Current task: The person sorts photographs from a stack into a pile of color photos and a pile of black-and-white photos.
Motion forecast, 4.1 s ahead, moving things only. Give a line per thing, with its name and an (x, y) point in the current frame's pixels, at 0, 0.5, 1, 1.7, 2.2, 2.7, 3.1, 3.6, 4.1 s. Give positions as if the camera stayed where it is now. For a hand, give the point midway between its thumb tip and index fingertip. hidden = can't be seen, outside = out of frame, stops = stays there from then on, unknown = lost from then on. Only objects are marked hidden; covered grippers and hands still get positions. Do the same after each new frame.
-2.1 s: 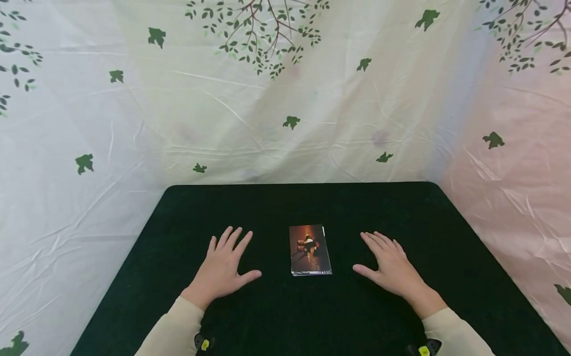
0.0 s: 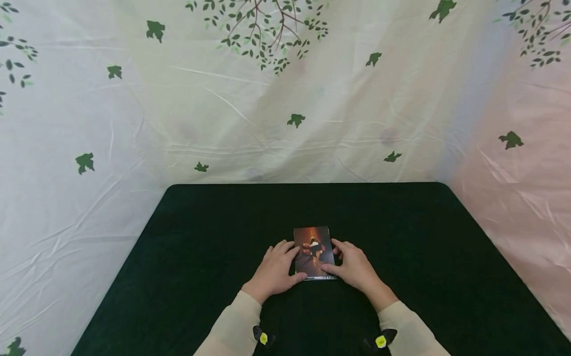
orange sunset color photo: (314, 251) (315, 250) (316, 248) (310, 248) (309, 245) (294, 253) (278, 254) (272, 256) (266, 257)
left hand: (304, 261) (305, 261) (304, 256) (293, 242) (291, 240) (277, 247) (261, 249) (255, 251) (251, 252)
right hand: (327, 252) (330, 247) (333, 244) (329, 245) (329, 247) (313, 256) (296, 256) (289, 258) (283, 259)

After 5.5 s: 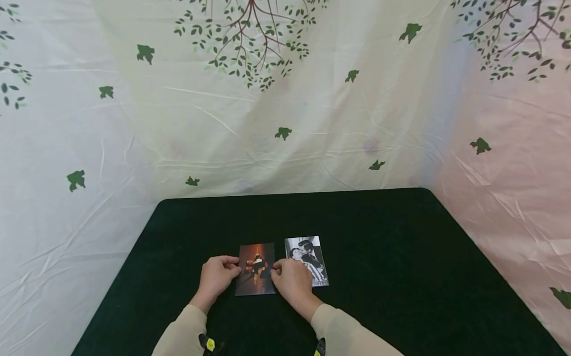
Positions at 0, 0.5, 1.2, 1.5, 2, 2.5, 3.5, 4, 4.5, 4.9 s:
left hand: (241, 264) (240, 264) (271, 259) (288, 259) (292, 263) stops
right hand: (272, 269) (272, 269) (320, 254) (322, 254) stops

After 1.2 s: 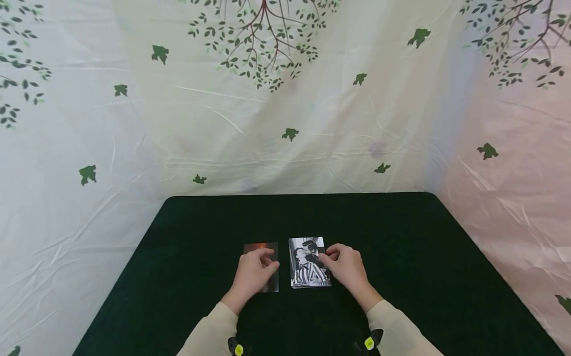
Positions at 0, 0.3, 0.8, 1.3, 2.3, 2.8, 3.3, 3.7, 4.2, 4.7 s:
black-and-white photo of a couple: (309, 261) (309, 261) (309, 261) (309, 262) (308, 262) (309, 261) (310, 260) (312, 259) (315, 255) (316, 252)
left hand: (276, 257) (293, 258) (297, 263) (296, 264) (295, 264) (295, 264) (295, 263) (294, 263) (295, 261) (298, 251)

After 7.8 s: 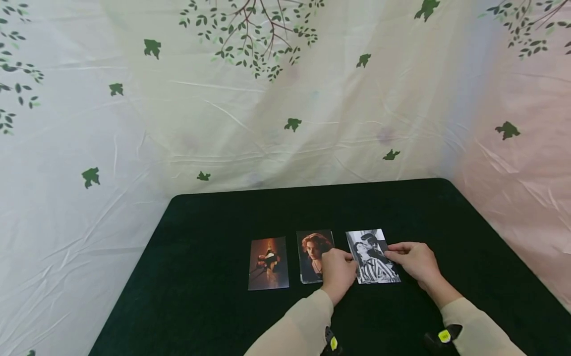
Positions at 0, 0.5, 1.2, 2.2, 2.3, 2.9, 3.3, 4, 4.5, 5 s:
left hand: (356, 258) (356, 259) (356, 259) (299, 246) (297, 247) (302, 254) stops
right hand: (387, 251) (387, 251) (387, 252) (371, 243) (356, 244) (334, 255) stops

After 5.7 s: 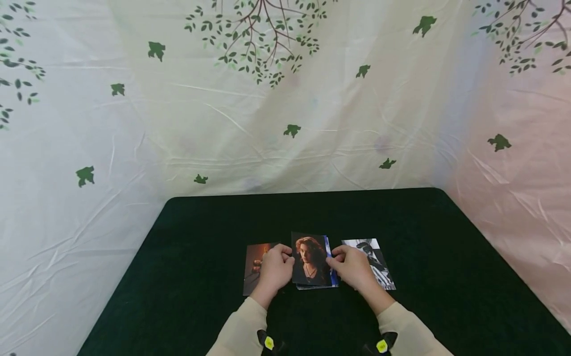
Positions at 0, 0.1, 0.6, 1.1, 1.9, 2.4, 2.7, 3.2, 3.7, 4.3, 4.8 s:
color portrait photo of a red-haired woman: (310, 259) (311, 258) (313, 251) (312, 251) (290, 260) (268, 264) (262, 265) (262, 265) (262, 267) stops
left hand: (294, 254) (294, 253) (293, 247) (292, 246) (271, 255) (250, 261) (246, 262) stops
right hand: (331, 256) (331, 254) (330, 247) (330, 246) (308, 257) (286, 263) (281, 264) stops

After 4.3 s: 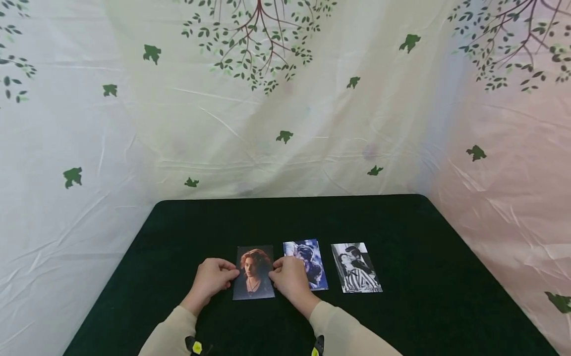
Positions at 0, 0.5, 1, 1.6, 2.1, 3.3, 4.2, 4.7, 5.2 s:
left hand: (239, 270) (239, 270) (238, 270) (244, 267) (284, 264) (293, 269) (291, 265) stops
right hand: (271, 270) (271, 271) (271, 271) (284, 260) (323, 257) (320, 265) stops

